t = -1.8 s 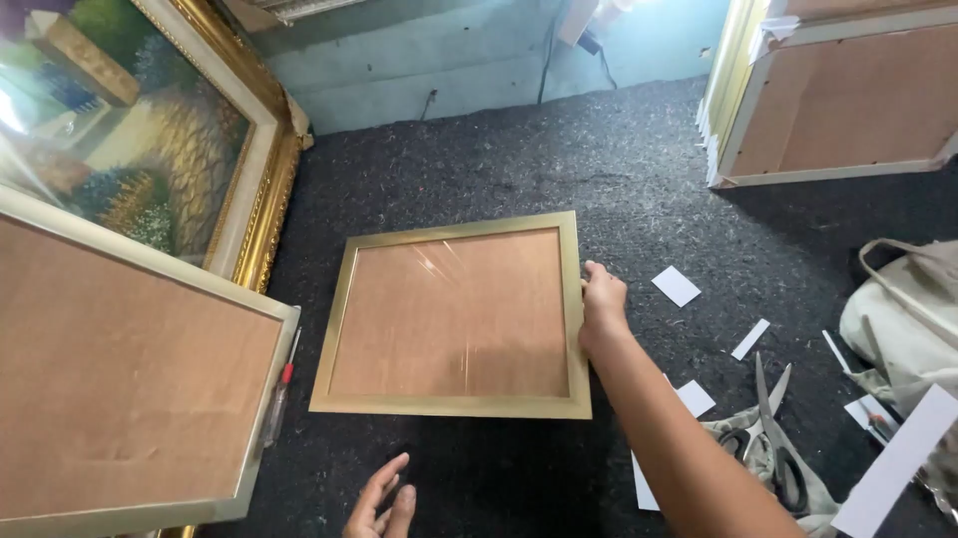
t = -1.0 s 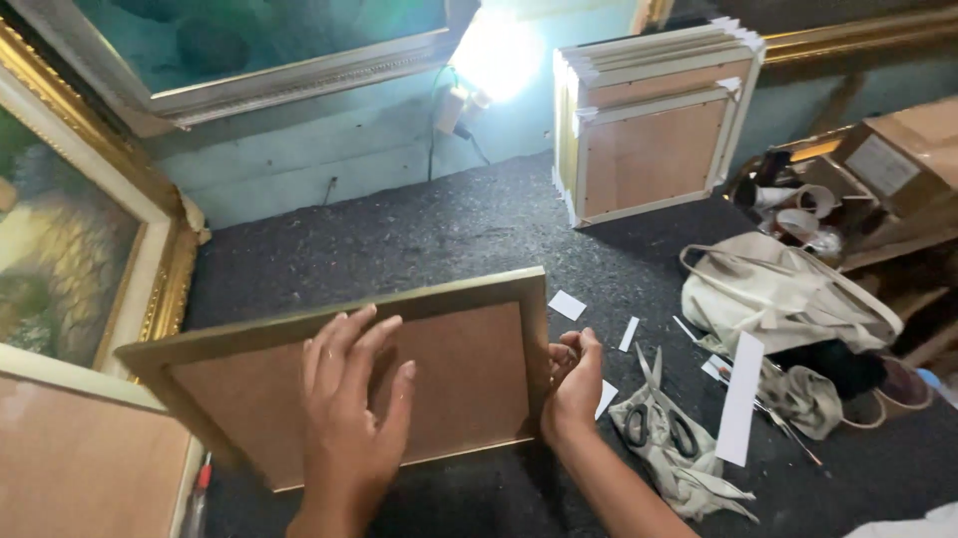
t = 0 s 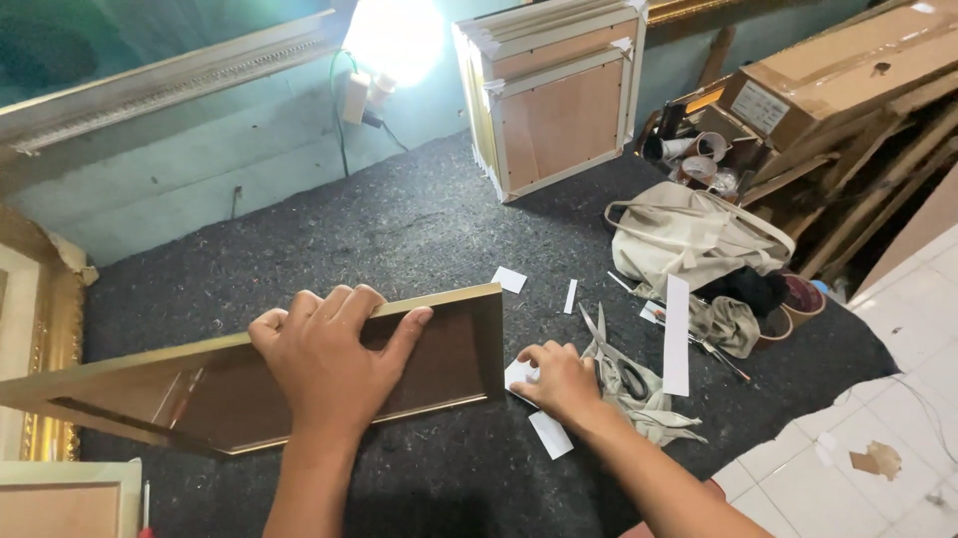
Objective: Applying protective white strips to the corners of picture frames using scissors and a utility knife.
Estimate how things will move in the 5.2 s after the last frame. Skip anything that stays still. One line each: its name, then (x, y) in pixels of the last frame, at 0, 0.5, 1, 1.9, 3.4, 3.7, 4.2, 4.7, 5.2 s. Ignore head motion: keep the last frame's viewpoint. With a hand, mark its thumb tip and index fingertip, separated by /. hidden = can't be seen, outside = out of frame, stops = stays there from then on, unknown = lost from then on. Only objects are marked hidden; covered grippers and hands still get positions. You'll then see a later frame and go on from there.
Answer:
gold picture frame: (284, 381) (267, 385) (262, 381) (259, 385) (264, 378) (260, 375) (260, 373) (249, 375) (274, 371)
small white card strip: (521, 375) (541, 349) (513, 291) (471, 297) (470, 278) (465, 278) (459, 276) (456, 274) (470, 272)
left hand: (424, 316)/(383, 318) (424, 320)/(385, 317) (478, 331)/(468, 285) (477, 308)/(456, 293) (473, 288)/(446, 274) (473, 289)/(447, 274) (472, 286)/(445, 272) (469, 282)/(482, 277) (471, 283)/(470, 280)
right hand: (511, 386)/(521, 363) (539, 361)/(537, 343) (541, 305)/(558, 294) (506, 312)/(514, 307) (482, 372)/(499, 297) (465, 368)/(501, 285) (481, 317)/(490, 271) (480, 294)/(470, 283) (605, 347)/(615, 337)

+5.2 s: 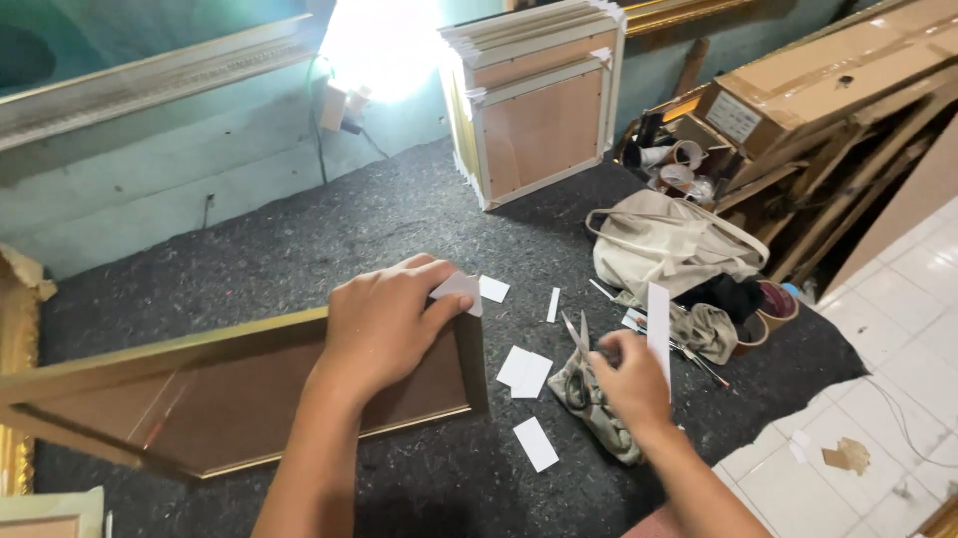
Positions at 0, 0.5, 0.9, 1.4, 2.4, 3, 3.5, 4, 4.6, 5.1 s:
gold picture frame: (254, 395) (291, 391) (309, 394) (285, 431) outside outside outside outside (228, 446) (223, 418)
small white card strip: (461, 290) (466, 290) (470, 292) (481, 342) outside outside outside (504, 509) (481, 347) (449, 307)
long white card strip: (659, 326) (595, 339) (614, 357) stops
metal stapler with orange tips: (690, 356) (690, 356) (690, 355) (668, 374) outside outside outside (556, 462) (532, 409) (497, 325)
left hand: (461, 297)/(459, 293) (465, 296)/(466, 291) (466, 299)/(465, 289) (490, 350)/(476, 337) outside outside outside (497, 520)/(495, 496) (415, 322)/(405, 329) (446, 323)/(418, 294)
right hand: (592, 356)/(602, 345) (604, 366)/(604, 362) (655, 344)/(658, 332) (670, 312)/(651, 315) outside/(514, 502) outside outside (546, 451)/(526, 426) (512, 310)/(503, 335) (458, 323)/(457, 304)

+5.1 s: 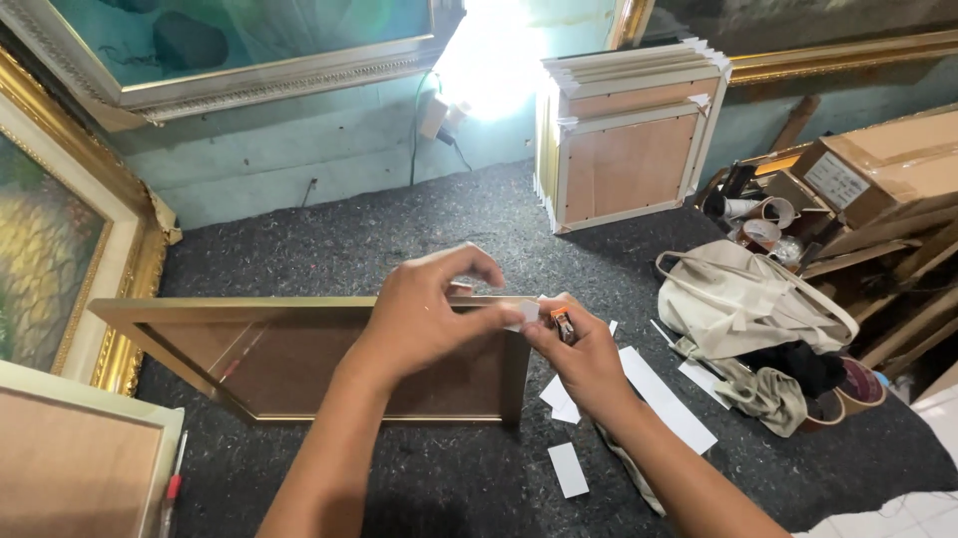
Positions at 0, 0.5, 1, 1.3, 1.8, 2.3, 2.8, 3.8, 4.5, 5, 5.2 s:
gold picture frame: (322, 359) (322, 355) (311, 359) (306, 364) (309, 358) (302, 364) (314, 372) (320, 464) (332, 488) (337, 491) (330, 476)
small white card strip: (519, 309) (516, 308) (521, 309) (523, 303) (523, 307) (517, 318) (515, 340) (532, 489) (533, 523) (532, 507) (529, 481)
metal stapler with orange tips: (566, 330) (555, 329) (550, 337) (545, 356) (550, 326) (556, 329) (570, 393) (532, 464) (532, 503) (549, 465) (591, 418)
left hand: (519, 320)/(497, 290) (521, 331)/(501, 304) (513, 315)/(499, 308) (508, 326)/(498, 313) (510, 317)/(492, 290) (503, 330)/(495, 324) (511, 346)/(508, 329) (522, 498)/(512, 485) outside/(502, 515) (541, 535)/(492, 496) (533, 503)/(494, 474)
right hand: (522, 328)/(523, 310) (511, 322)/(529, 328) (508, 327)/(528, 318) (516, 337)/(526, 308) (507, 318)/(510, 294) (514, 328)/(516, 310) (541, 364)/(518, 339) (531, 498)/(498, 451) (536, 529)/(512, 489) (558, 535)/(511, 446) (585, 478)/(560, 398)

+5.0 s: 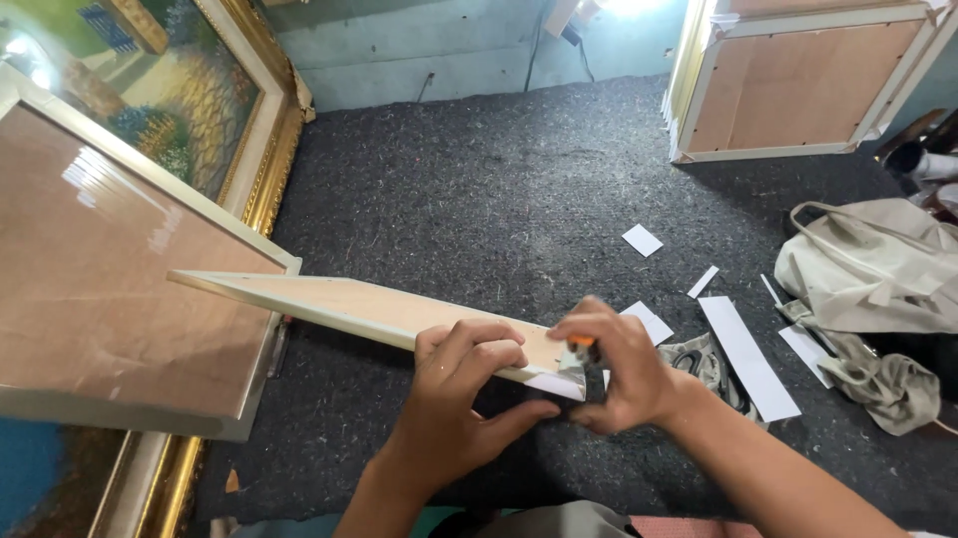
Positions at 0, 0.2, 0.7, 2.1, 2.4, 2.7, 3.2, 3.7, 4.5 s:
gold picture frame: (386, 318) (382, 304) (430, 235) (554, 160) (454, 125) (397, 142) (407, 127) (417, 105) (396, 126)
small white card strip: (555, 384) (558, 360) (601, 202) hidden (649, 245) (590, 235) (525, 225) (547, 230) (533, 222)
small white card strip: (645, 321) (645, 321) (645, 321) (645, 321) (645, 321) (645, 321) (645, 321) (650, 308) (585, 55)
metal stapler with orange tips: (585, 360) (642, 327) (638, 183) hidden hidden hidden (701, 297) (667, 313) (637, 193)
left hand: (558, 410)/(520, 364) (556, 380)/(525, 344) (545, 236)/(508, 155) (512, 23)/(440, 38) (507, 12)/outside (476, 68)/(431, 22) (487, 43)/(433, 9) (505, 16)/outside (483, 63)/(457, 3)
right hand: (576, 419)/(553, 336) (618, 378)/(615, 304) (614, 173)/(615, 209) unknown

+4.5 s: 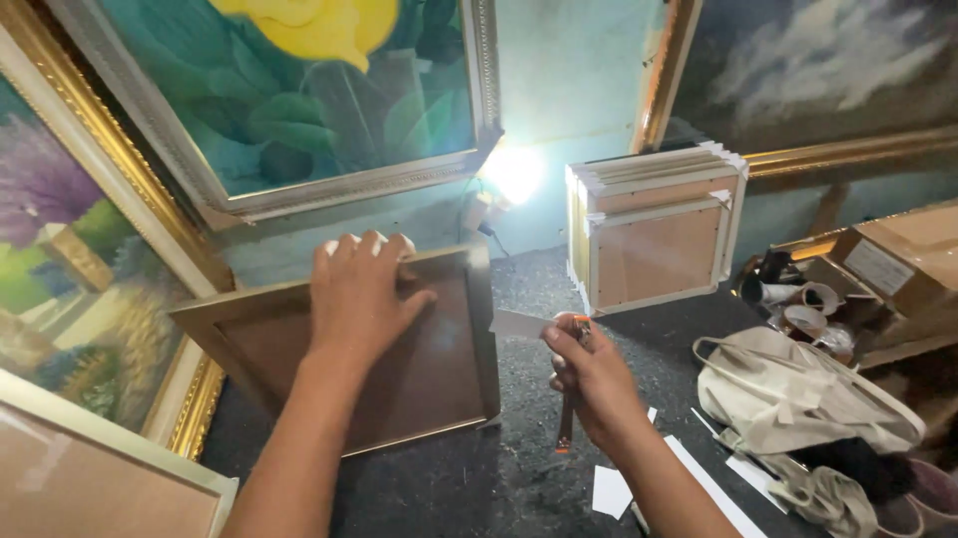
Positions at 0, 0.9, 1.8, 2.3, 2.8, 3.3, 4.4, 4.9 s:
gold picture frame: (359, 356) (334, 393) (333, 396) (330, 432) (336, 480) outside outside outside
small white card strip: (519, 324) (490, 316) (484, 317) (497, 367) (511, 461) outside outside outside
metal stapler with orange tips: (572, 383) (526, 375) (521, 361) (561, 376) (590, 491) (605, 500) outside outside
left hand: (429, 297)/(405, 259) (492, 330)/(438, 318) (485, 323)/(436, 316) (510, 370)/(502, 311) (505, 442)/(534, 417) outside/(561, 537) outside outside
right hand: (545, 333)/(560, 330) (520, 324)/(532, 323) (496, 347)/(507, 308) (525, 371)/(522, 349) (543, 443)/(544, 426) (588, 495)/(602, 506) outside outside

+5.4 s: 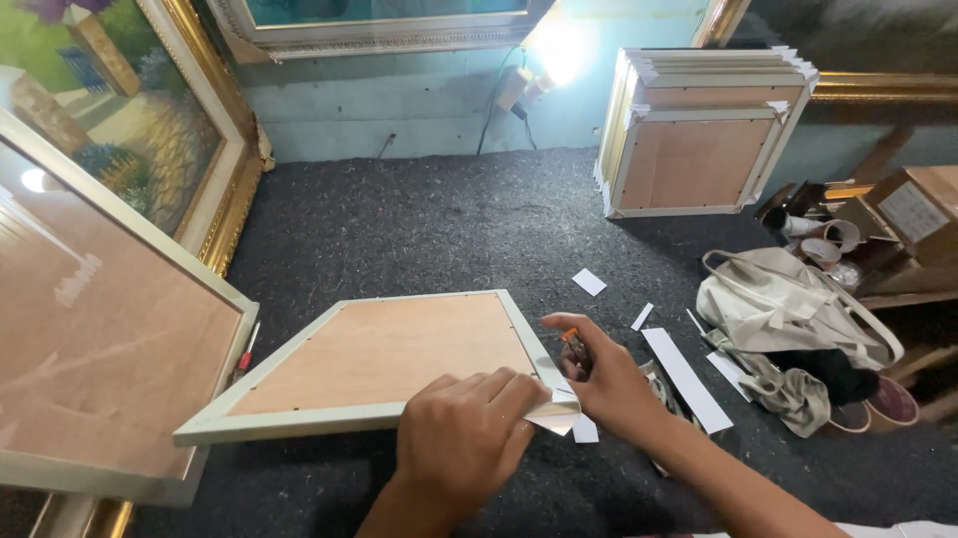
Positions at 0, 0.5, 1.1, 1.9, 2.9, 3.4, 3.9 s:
gold picture frame: (389, 365) (421, 245) (464, 181) (497, 144) (489, 172) (481, 162) (466, 160)
small white card strip: (557, 414) (589, 277) (609, 133) (622, 83) (620, 100) (623, 92) (611, 124)
metal stapler with orange tips: (575, 356) (609, 306) (613, 204) (642, 136) (645, 109) (653, 136) (662, 213)
left hand: (525, 414)/(537, 401) (555, 280)/(589, 262) (599, 120)/(592, 124) (612, 72)/(610, 61) (609, 104)/(596, 92) (608, 93)/(610, 75) (600, 119)/(600, 107)
right hand: (566, 373)/(541, 328) (558, 296)/(580, 307) (574, 196)/(580, 197) (632, 63)/(626, 88) (611, 97)/(608, 91) (605, 96)/(609, 112) (680, 117)/(641, 151)

